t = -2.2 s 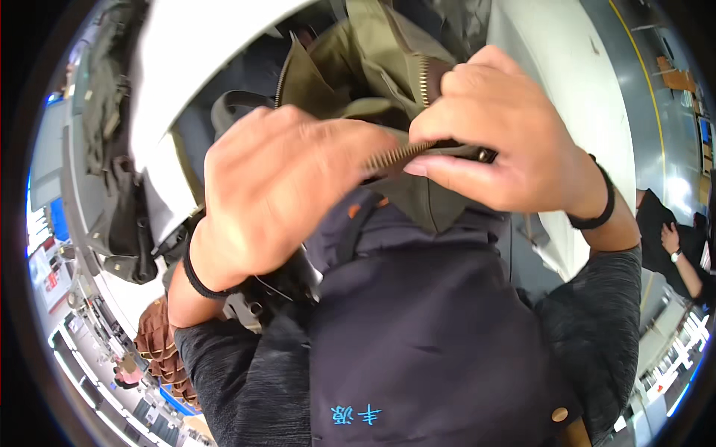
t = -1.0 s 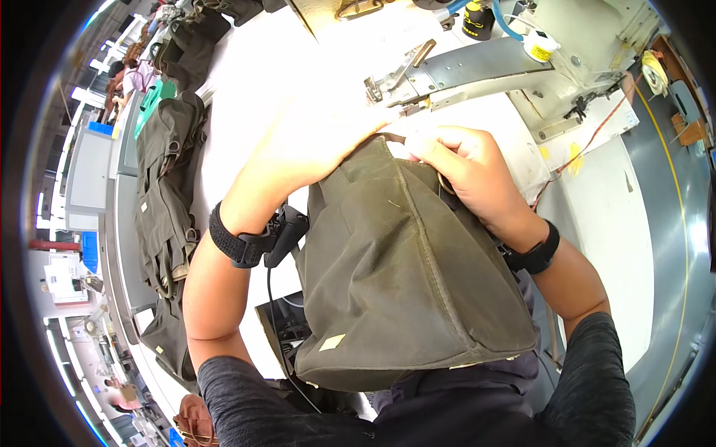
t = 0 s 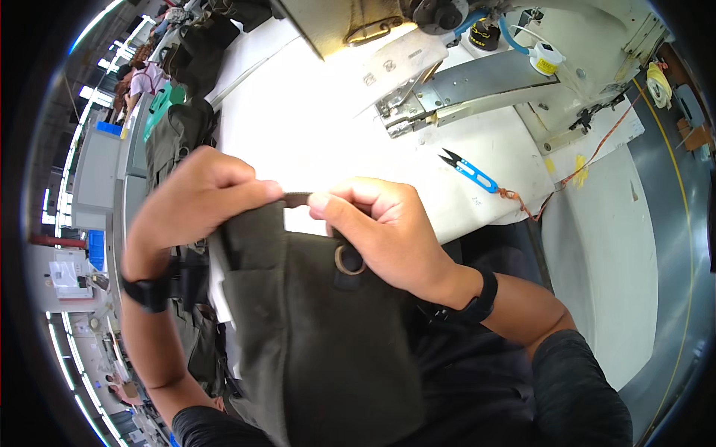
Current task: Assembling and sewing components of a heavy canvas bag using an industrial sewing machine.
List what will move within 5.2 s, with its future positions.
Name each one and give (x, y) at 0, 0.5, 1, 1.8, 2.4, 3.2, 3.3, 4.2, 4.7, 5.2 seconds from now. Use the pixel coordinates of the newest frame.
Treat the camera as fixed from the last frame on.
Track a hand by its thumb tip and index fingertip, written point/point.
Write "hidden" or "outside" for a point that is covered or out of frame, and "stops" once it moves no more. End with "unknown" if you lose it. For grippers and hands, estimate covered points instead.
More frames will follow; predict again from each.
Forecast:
olive green canvas bag: (313, 324) (328, 271) (350, 272) (363, 265) (362, 284) (378, 271) (390, 266) (428, 227) stops
blue thread snips: (470, 172) (470, 172) (505, 148) (491, 143) (491, 143) hidden hidden hidden hidden hidden
left hand: (272, 185)/(227, 206) (317, 188)/(283, 189) (355, 167)/(338, 174) (367, 150)/(364, 145) (369, 163)/(375, 161) (368, 175)/(374, 153) (362, 153)/(372, 138) (359, 116)/(373, 103) (370, 126)/(383, 88) (365, 124)/(336, 121)
right hand: (317, 196)/(313, 212) (383, 174)/(381, 167) (514, 151)/(516, 132) (431, 162)/(419, 166) (423, 175)/(411, 149) (422, 169)/(415, 179) (432, 137)/(436, 161) (429, 79)/(442, 86) (418, 81)/(433, 74) (417, 79)/(437, 80)

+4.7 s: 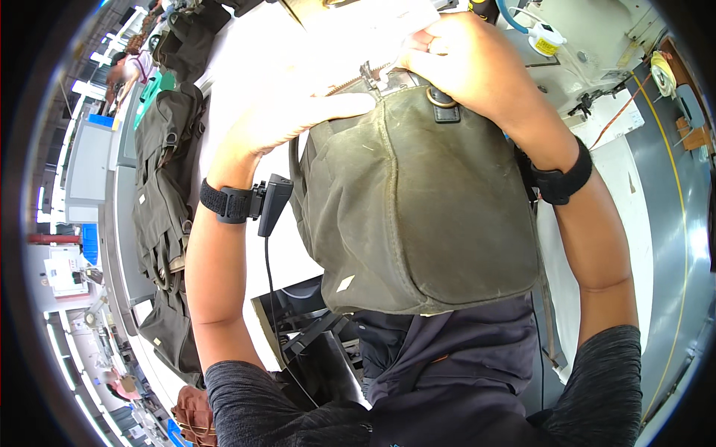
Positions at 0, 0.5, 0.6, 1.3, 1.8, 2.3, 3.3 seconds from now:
olive green canvas bag: (416, 201) (417, 204) (416, 207) (428, 210) (422, 206) (424, 214) (428, 209)
left hand: (354, 104)/(368, 65) (350, 102)/(319, 98) (342, 105)/(303, 101) (339, 78)/(343, 66) (351, 90)/(347, 79) (369, 98)/(366, 91) (309, 131)/(298, 147)
right hand: (404, 58)/(421, 51) (402, 55)/(424, 56) (403, 58)/(421, 59) (405, 61)/(402, 52) (408, 70)/(403, 56) (415, 80)/(406, 57) (405, 58)/(407, 50)

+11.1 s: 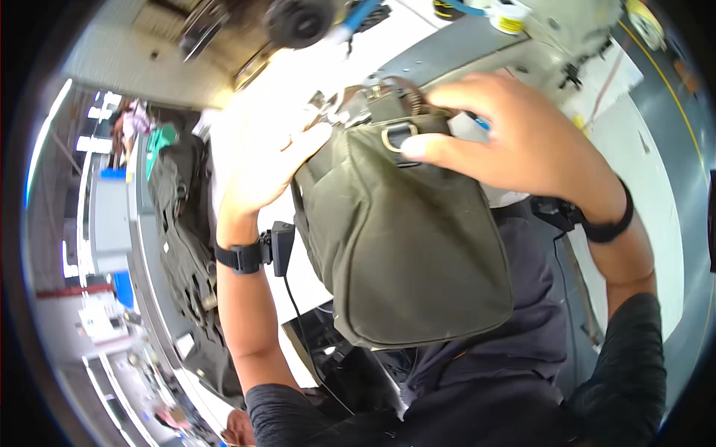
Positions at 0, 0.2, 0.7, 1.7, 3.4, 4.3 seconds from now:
olive green canvas bag: (403, 223) (402, 225) (415, 212) (420, 208) (405, 207) (408, 207)
left hand: (316, 133)/(308, 125) (319, 129)/(311, 122) (338, 141)/(326, 115) (310, 123)/(313, 104) (339, 136)/(325, 76) (348, 131)/(325, 119)
right hand: (422, 145)/(453, 131) (372, 135)/(398, 112) (368, 115)/(397, 85) (368, 113)/(393, 89) (365, 112)/(405, 94) (361, 108)/(347, 94)

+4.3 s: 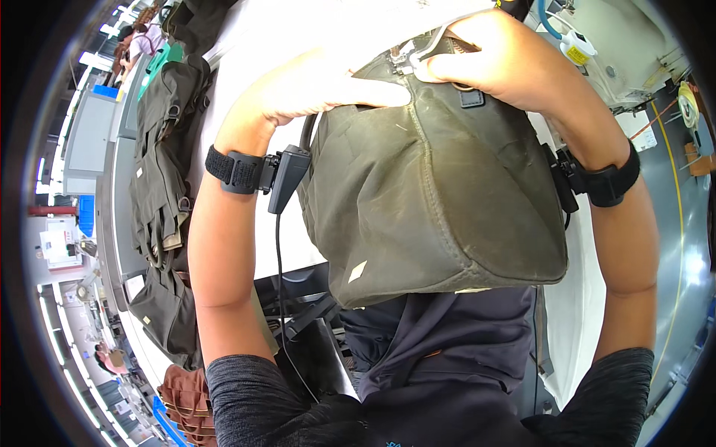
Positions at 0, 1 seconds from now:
left hand: (393, 90)/(369, 72) (397, 93)/(402, 39)
right hand: (430, 69)/(415, 51) (416, 59)/(396, 40)

